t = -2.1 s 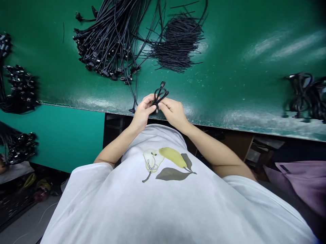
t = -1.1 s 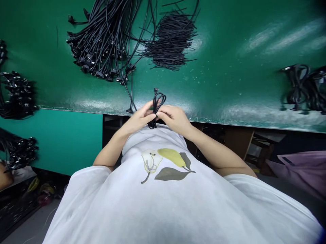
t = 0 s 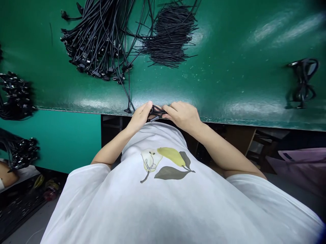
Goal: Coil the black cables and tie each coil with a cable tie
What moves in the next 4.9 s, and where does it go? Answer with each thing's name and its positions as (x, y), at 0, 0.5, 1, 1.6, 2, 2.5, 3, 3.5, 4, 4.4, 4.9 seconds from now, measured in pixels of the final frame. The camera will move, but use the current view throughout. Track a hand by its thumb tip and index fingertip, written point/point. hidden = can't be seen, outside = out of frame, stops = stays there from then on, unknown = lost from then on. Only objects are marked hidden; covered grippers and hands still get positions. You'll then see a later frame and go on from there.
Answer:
black cable with connectors: (157, 113) (156, 110) (157, 112) (158, 112) (281, 68) (278, 82) stops
black cable with connectors: (123, 83) (123, 83) (123, 83) (123, 83) (129, 84) (126, 50) (107, 74) outside (73, 8) (146, 106) (128, 91)
left hand: (152, 100)/(159, 109) (154, 115)/(154, 102) (152, 117)/(156, 103) (153, 117)/(156, 106) (132, 104)/(130, 90) (111, 105)/(110, 96) (117, 83)/(118, 78) (68, 93)/(80, 99) outside/(21, 124) (139, 110)/(146, 116) (108, 94)/(116, 99)
right hand: (162, 115)/(164, 110) (165, 113)/(159, 107) (165, 113)/(159, 116) (163, 117)/(159, 110) (277, 80)/(284, 66) (136, 50)/(134, 51) (108, 82)/(112, 82) unknown

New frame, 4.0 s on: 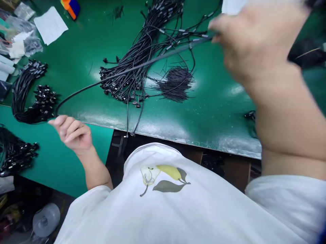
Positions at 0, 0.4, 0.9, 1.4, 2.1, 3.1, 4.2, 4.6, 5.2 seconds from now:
black cable with connectors: (140, 66) (170, 124) (152, 112) (141, 110) (160, 123) (171, 131) (167, 121) (167, 120) (170, 123)
thin black cable tie: hidden hidden hidden hidden hidden hidden (194, 96) (204, 105) hidden
left hand: (54, 118)/(69, 123) (161, 128)/(163, 134) (133, 113)/(139, 117) (129, 115)/(135, 118) (152, 119)/(153, 130) (167, 133)/(169, 142) (164, 128)/(163, 132) (164, 125)/(166, 127) (167, 130)/(165, 133)
right hand: (215, 30)/(206, 31) (175, 120)/(177, 119) (198, 111)/(194, 111) (192, 125)/(189, 121) (167, 116)/(162, 126) (167, 112)/(165, 117) (193, 94)/(195, 97) (208, 113)/(207, 111) (164, 135)/(159, 135)

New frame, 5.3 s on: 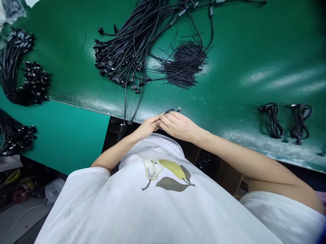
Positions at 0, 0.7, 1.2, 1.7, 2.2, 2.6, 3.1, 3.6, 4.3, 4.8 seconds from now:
black cable with connectors: (168, 113) (163, 111) (170, 108) (162, 119) (165, 119) (170, 116) (170, 123) (258, 110) hidden hidden
black cable with connectors: (141, 98) (141, 98) (141, 98) (141, 98) (141, 98) (141, 98) (141, 98) (141, 98) (151, 81) (115, 33)
left hand: (166, 120)/(166, 122) (163, 113)/(162, 118) (165, 120)/(171, 125) (165, 115)/(166, 130) (160, 107)/(169, 113) (172, 119)/(175, 106) (172, 122)/(175, 118) (145, 107)/(140, 94) (133, 114)/(140, 110) (79, 120)/(86, 121)
right hand: (162, 124)/(159, 126) (162, 119)/(164, 121) (169, 110)/(172, 117) (164, 114)/(166, 121) (168, 115)/(168, 122) (169, 114)/(168, 108) (172, 124)/(173, 119) (255, 116)/(259, 115) (167, 93)/(166, 76) outside

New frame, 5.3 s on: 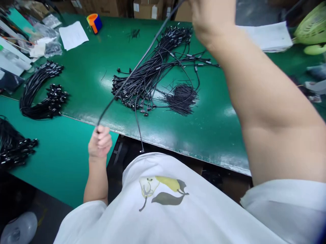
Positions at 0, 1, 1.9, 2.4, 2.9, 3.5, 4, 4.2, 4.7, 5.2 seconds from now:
black cable with connectors: (140, 62) (147, 117) (165, 131) (170, 141) (173, 140) (173, 137) (171, 141) (169, 130) (169, 133) (171, 136)
left hand: (91, 129)/(97, 128) (132, 114)/(139, 114) (161, 132)/(160, 141) (175, 154)/(165, 151) (176, 148)/(174, 153) (173, 144)/(176, 144) (166, 136)/(162, 144) (158, 131)/(160, 135) (162, 135)/(164, 139) (161, 137)/(164, 143)

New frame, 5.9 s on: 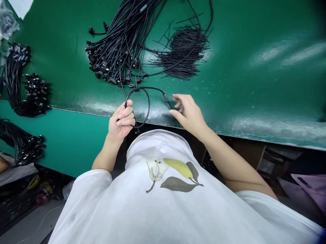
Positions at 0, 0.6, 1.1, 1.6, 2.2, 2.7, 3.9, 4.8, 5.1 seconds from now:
black cable with connectors: (142, 102) (142, 110) (160, 106) (159, 115) (165, 119) (167, 121) (166, 121) (175, 114) (177, 112)
left hand: (121, 102)/(125, 103) (145, 112)/(146, 115) (150, 107)/(151, 117) (154, 112)/(155, 118) (161, 128)/(166, 129) (157, 118)/(171, 129) (161, 117)/(167, 131) (175, 119)/(171, 125) (175, 114)/(176, 121)
right hand: (169, 112)/(168, 102) (160, 129)/(158, 131) (161, 101)/(160, 90) (162, 104)/(154, 100) (164, 110)/(158, 122) (170, 108)/(158, 122) (168, 102)/(165, 120) (171, 105)/(165, 113) (179, 100)/(170, 113)

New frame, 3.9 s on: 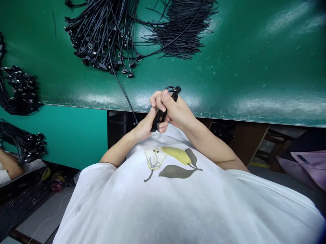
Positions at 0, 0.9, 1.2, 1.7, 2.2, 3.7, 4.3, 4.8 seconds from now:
black cable with connectors: (164, 110) (174, 101) (176, 98) (175, 103) (158, 99) (158, 110) (166, 96) (160, 96)
left hand: (158, 105)/(166, 120) (174, 107)/(171, 114) (174, 101)/(176, 108) (177, 112)/(179, 117) (159, 102)/(160, 104) (168, 103)/(166, 107) (165, 99)/(169, 94) (156, 100)/(165, 100)
right hand: (165, 87)/(163, 108) (169, 91)/(163, 100) (179, 84)/(169, 100) (180, 103)/(176, 111) (209, 32)/(212, 30) (166, 105)/(164, 106) (168, 91)/(168, 96) (160, 92)/(166, 99)

